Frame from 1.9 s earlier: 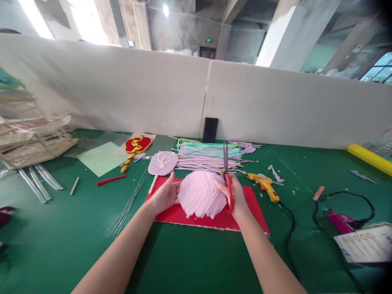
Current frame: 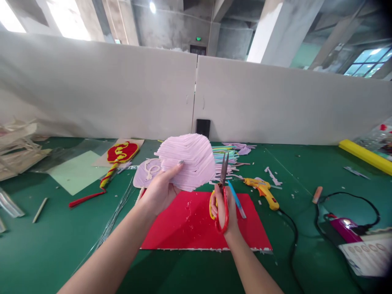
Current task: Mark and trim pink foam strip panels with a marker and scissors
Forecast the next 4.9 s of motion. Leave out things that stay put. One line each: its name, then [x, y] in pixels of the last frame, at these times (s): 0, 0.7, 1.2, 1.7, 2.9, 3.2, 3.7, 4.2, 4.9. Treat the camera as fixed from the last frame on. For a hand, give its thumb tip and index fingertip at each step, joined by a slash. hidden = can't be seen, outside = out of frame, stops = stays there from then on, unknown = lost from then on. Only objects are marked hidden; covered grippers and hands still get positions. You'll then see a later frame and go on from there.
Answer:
scissors with red and yellow handles: [221, 193] [233, 187] [231, 192] [213, 202] [216, 200] [216, 200] [216, 201] [216, 200] [213, 197]
left hand: [184, 164]/[184, 152] [181, 162]/[180, 149] [179, 161]/[177, 149] [183, 163]/[180, 151] [188, 166]/[184, 153] [189, 166]/[184, 153] [189, 165]/[185, 154] [187, 166]/[183, 154] [184, 164]/[181, 152]
right hand: [216, 185]/[217, 199] [225, 183]/[236, 192] [230, 185]/[218, 196] [209, 194]/[204, 210] [211, 194]/[209, 211] [211, 194]/[207, 211] [210, 194]/[209, 213] [209, 195]/[212, 215] [210, 195]/[204, 210]

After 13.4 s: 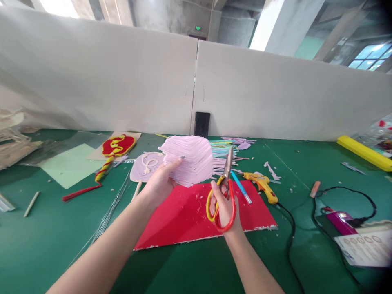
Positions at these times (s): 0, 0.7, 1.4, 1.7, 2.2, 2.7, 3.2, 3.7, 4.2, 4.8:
pink foam strip panel: [187, 160] [196, 171] [193, 165] [193, 164] [193, 164] [186, 179] [187, 212] [190, 208] [186, 202] [187, 198]
scissors with red and yellow handles: [224, 187] [234, 183] [227, 182] [228, 182] [231, 181] [230, 182] [204, 176] [206, 172] stops
yellow hot glue gun: [261, 184] [261, 184] [261, 184] [261, 184] [261, 184] [261, 184] [261, 184] [257, 180] [269, 178] [250, 180]
left hand: [184, 159]/[184, 151] [182, 162]/[186, 161] [181, 162]/[184, 159] [181, 162]/[183, 160] [182, 164]/[184, 161] [177, 176]/[178, 172] [179, 198]/[178, 204] [179, 200]/[181, 198] [178, 196]/[178, 191] [173, 192]/[176, 190]
right hand: [212, 182]/[215, 201] [216, 182]/[220, 189] [207, 185]/[210, 187] unknown

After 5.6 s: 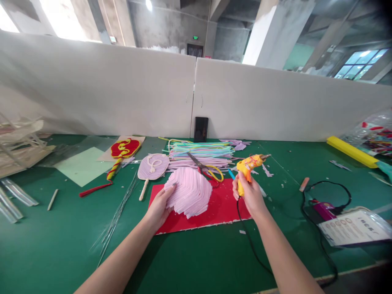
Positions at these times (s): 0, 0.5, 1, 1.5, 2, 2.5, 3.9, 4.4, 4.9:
pink foam strip panel: [188, 192] [189, 193] [189, 194] [190, 194] [190, 195] [201, 187] [200, 162] [196, 160] [194, 159]
yellow hot glue gun: [248, 167] [272, 175] [253, 175] [263, 179] [263, 165] [236, 176] [254, 171] [238, 169] [233, 168]
left hand: [177, 187]/[179, 184] [178, 187]/[181, 184] [179, 187]/[181, 184] [180, 187]/[182, 185] [181, 187]/[182, 186] [190, 178]/[192, 177] [201, 162]/[206, 159] [199, 160]/[203, 158] [198, 161]/[201, 158]
right hand: [240, 173]/[238, 180] [274, 183]/[279, 186] [253, 183]/[258, 186] [264, 186]/[267, 190] [269, 178]/[269, 169] [224, 180]/[227, 188] [244, 171]/[237, 175] [228, 177]/[235, 178] [227, 174]/[231, 173]

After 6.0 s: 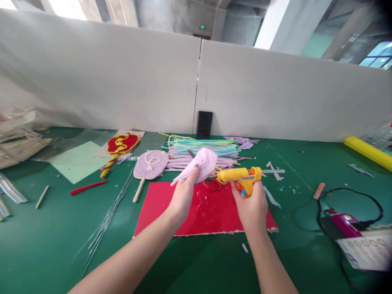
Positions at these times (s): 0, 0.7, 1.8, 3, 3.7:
pink foam strip panel: [198, 167] [199, 167] [201, 172] [205, 162] [205, 162]
yellow hot glue gun: [241, 176] [251, 177] [257, 176] [251, 175] [249, 176]
left hand: [200, 165]/[204, 162] [207, 174]/[209, 173] [207, 172]/[203, 176] [212, 171]/[214, 161] [214, 171]/[217, 167]
right hand: [233, 182]/[244, 184] [238, 181]/[250, 183] [243, 179]/[254, 186] [239, 180]/[251, 185] [239, 182]/[250, 187]

